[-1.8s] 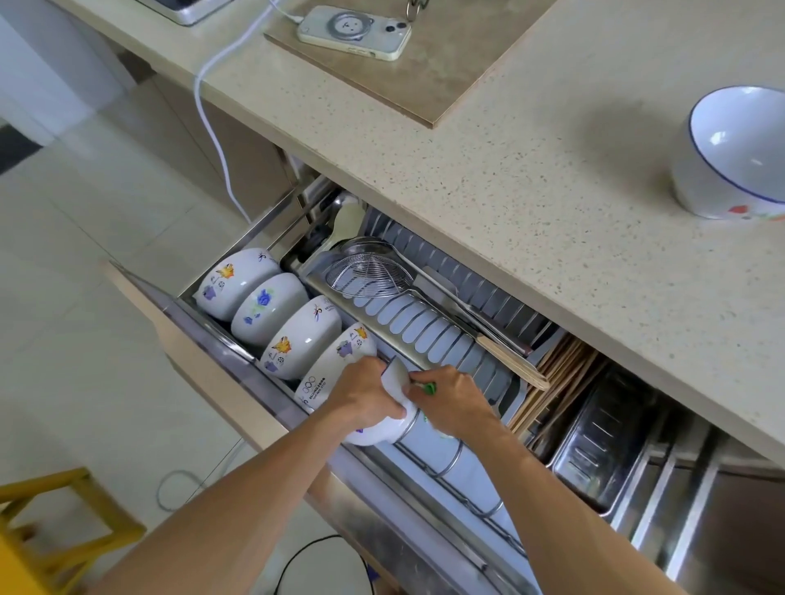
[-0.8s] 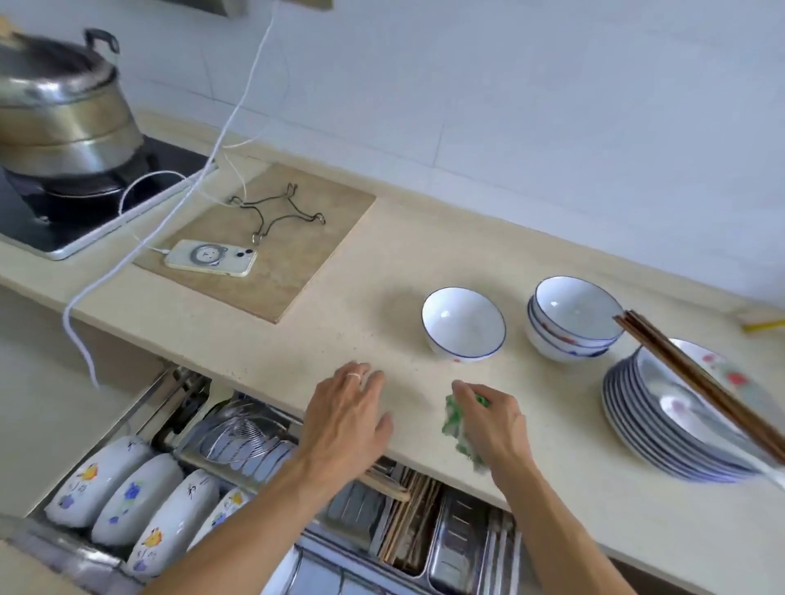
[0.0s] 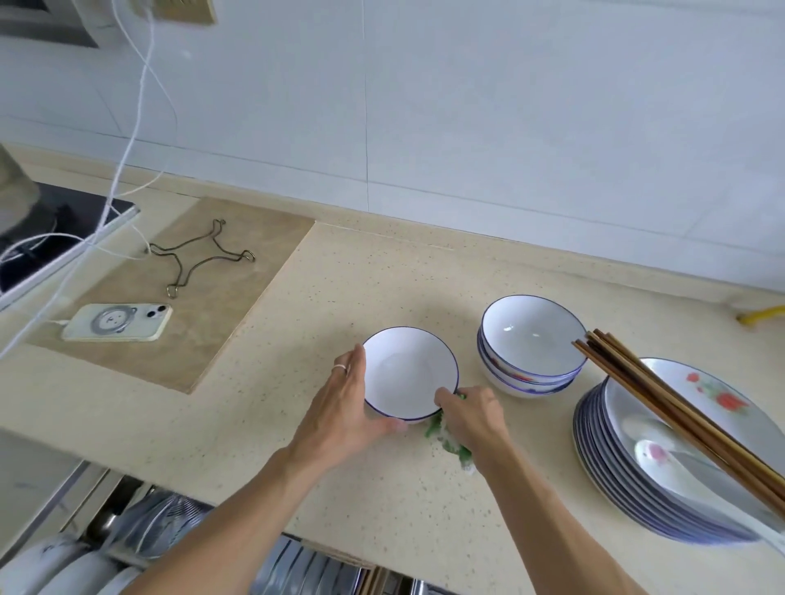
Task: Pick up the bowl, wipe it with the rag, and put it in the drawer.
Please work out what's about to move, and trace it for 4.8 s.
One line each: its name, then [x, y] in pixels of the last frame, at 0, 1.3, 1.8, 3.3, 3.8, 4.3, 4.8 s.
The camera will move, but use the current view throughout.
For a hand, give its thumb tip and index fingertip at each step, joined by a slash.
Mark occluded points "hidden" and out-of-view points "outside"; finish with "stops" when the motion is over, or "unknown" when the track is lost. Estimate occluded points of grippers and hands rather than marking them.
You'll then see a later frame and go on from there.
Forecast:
blue-rimmed white bowl with red flowers: [408, 374] outside hidden hidden hidden hidden hidden

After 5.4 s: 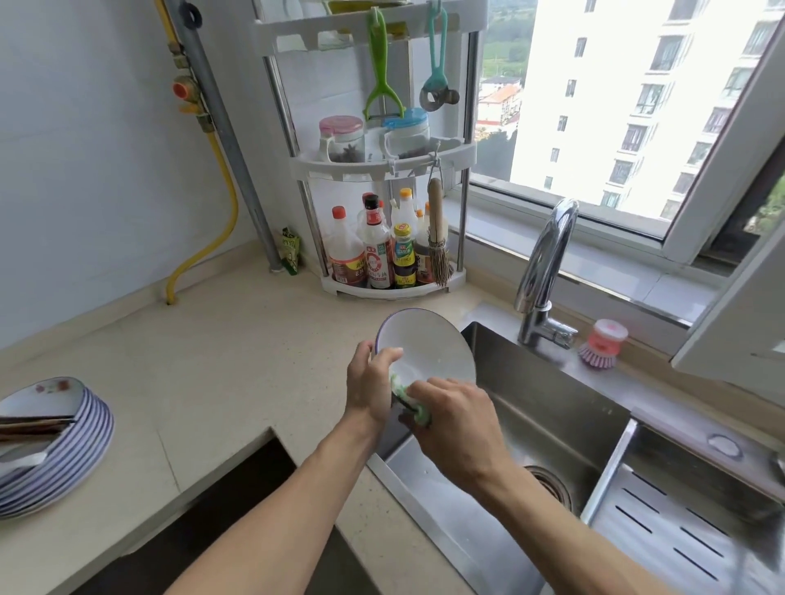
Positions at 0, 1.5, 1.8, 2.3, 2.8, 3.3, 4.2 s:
blue-rimmed white bowl with red flowers: [424, 358] [414, 352] [411, 353] [414, 328] [418, 346] [417, 380] [428, 377]
green and white striped rag: [408, 400] [416, 419] [409, 419] [404, 376] [415, 364] [421, 363] [481, 340]
left hand: [400, 352]/[394, 360] [387, 349]/[390, 357] [387, 347]/[384, 358] [393, 328]/[395, 327] [396, 335]/[394, 349] [400, 352]/[407, 364] [420, 409]/[401, 402]
right hand: [406, 426]/[408, 411] [437, 430]/[377, 383] [423, 432]/[373, 392] [424, 393]/[404, 379] [443, 403]/[400, 357] [459, 389]/[419, 358] [478, 356]/[470, 348]

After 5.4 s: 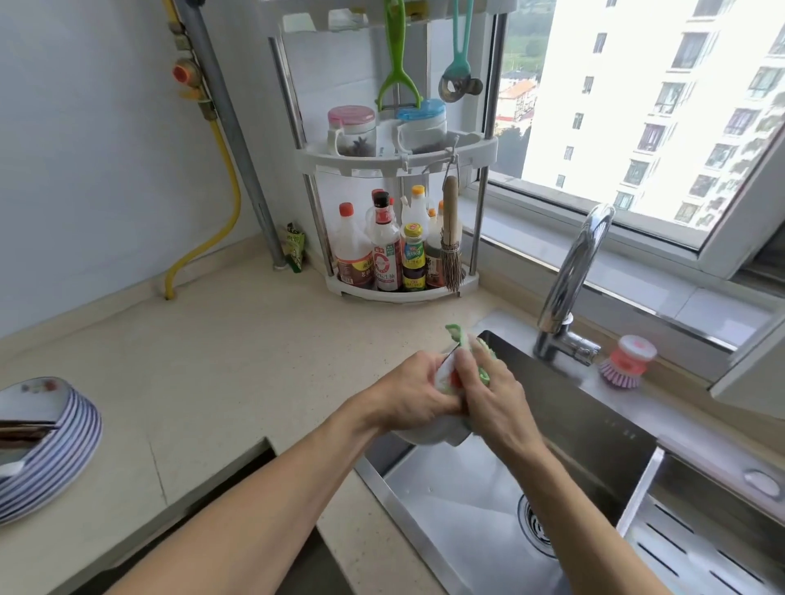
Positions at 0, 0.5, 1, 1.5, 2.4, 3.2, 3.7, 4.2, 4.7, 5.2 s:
blue-rimmed white bowl with red flowers: [439, 402] [449, 402] [433, 406] [456, 401] [451, 409] [470, 397] [457, 387] [460, 383] [437, 365] [418, 415]
green and white striped rag: [466, 351] [485, 415] [451, 344] [480, 393] [473, 344] [508, 388] [481, 323] [516, 382] [473, 301] [422, 337]
left hand: [474, 403]/[474, 395] [460, 425]/[457, 395] [466, 405]/[456, 389] [470, 431]/[469, 396] [474, 415]/[475, 393] [485, 428]/[484, 396] [476, 417]/[478, 388] [471, 398]/[465, 371] [465, 342]/[450, 333] [437, 436]/[436, 407]
right hand: [463, 344]/[449, 337] [475, 349]/[440, 388] [444, 342]/[432, 336] [483, 346]/[446, 363] [455, 350]/[439, 330] [498, 335]/[475, 370] [480, 326]/[460, 313] [489, 324]/[462, 340] [468, 319]/[453, 299] [429, 334]/[406, 345]

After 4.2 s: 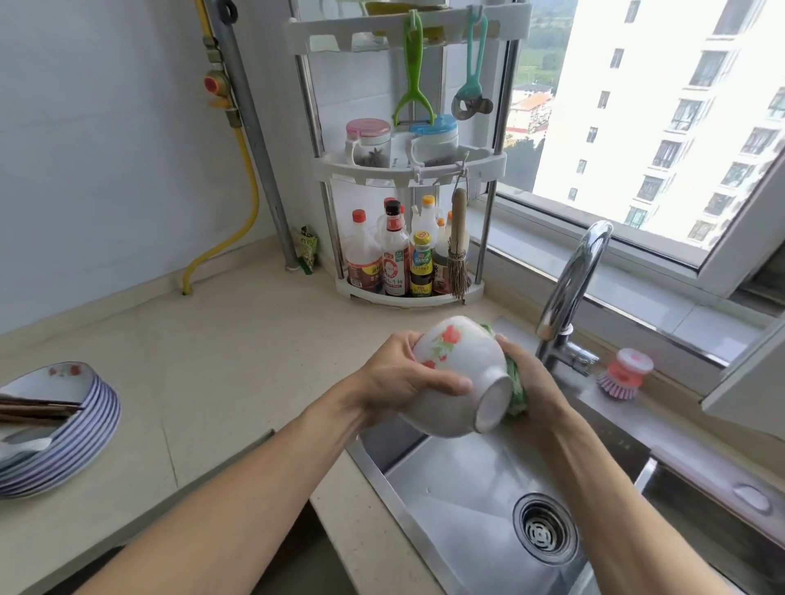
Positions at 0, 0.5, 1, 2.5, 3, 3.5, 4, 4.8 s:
blue-rimmed white bowl with red flowers: [456, 378] [437, 362] [418, 405] outside outside outside outside outside
green and white striped rag: [513, 385] [474, 307] [425, 338] outside outside outside outside outside
left hand: [468, 396]/[463, 371] [465, 344]/[452, 336] [435, 430]/[435, 404] outside outside outside outside outside
right hand: [489, 330]/[463, 344] [469, 323]/[455, 304] [432, 336]/[410, 346] outside outside outside outside outside

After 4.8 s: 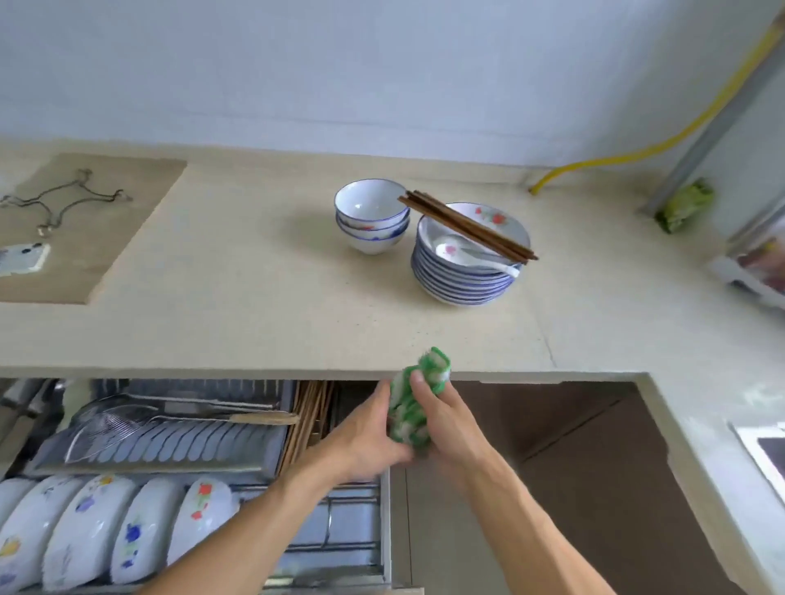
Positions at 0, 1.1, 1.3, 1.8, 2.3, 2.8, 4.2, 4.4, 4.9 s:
green and white striped rag: [416, 399] outside outside outside outside outside outside outside [762, 317]
left hand: [418, 450]/[413, 393] outside outside outside outside outside outside outside [736, 247]/[720, 250]
right hand: [409, 375]/[398, 372] outside outside outside outside outside outside outside [758, 286]/[722, 279]

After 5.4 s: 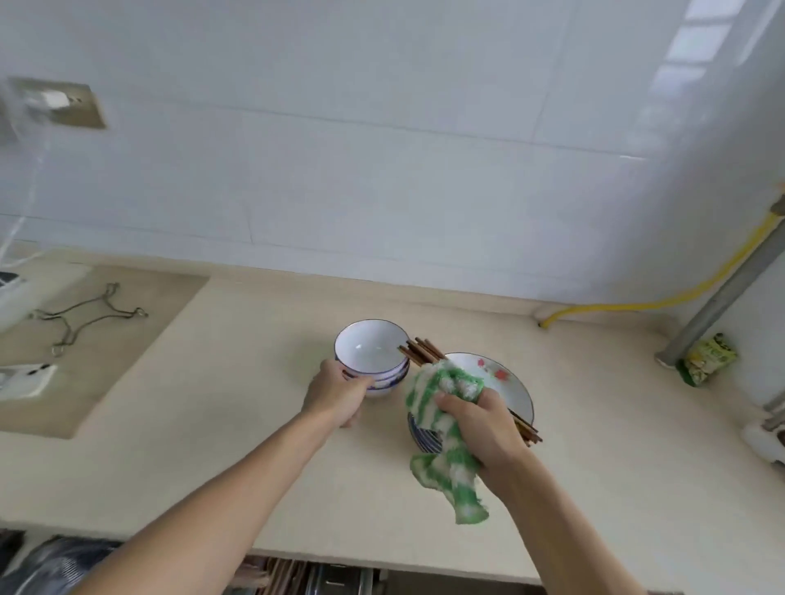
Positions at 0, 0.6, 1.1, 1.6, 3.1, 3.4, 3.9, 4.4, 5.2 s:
green and white striped rag: [444, 429] [407, 418] [389, 439] [368, 439] outside outside outside outside outside
blue-rimmed white bowl with red pattern: [370, 347] [374, 352] [341, 378] [316, 404] [565, 467] [772, 589] outside outside outside
stack of two blue-rimmed white bowls: [378, 383] [375, 390] [345, 416] [317, 447] [299, 408] [299, 408] hidden hidden hidden
left hand: [371, 379]/[356, 380] [355, 373]/[342, 345] [311, 403]/[304, 372] [279, 431]/[275, 400] [592, 473]/[558, 454] outside outside outside outside
right hand: [435, 401]/[429, 407] [400, 396]/[398, 401] [378, 415]/[379, 421] [347, 410]/[354, 423] [694, 552]/[729, 580] outside outside outside outside

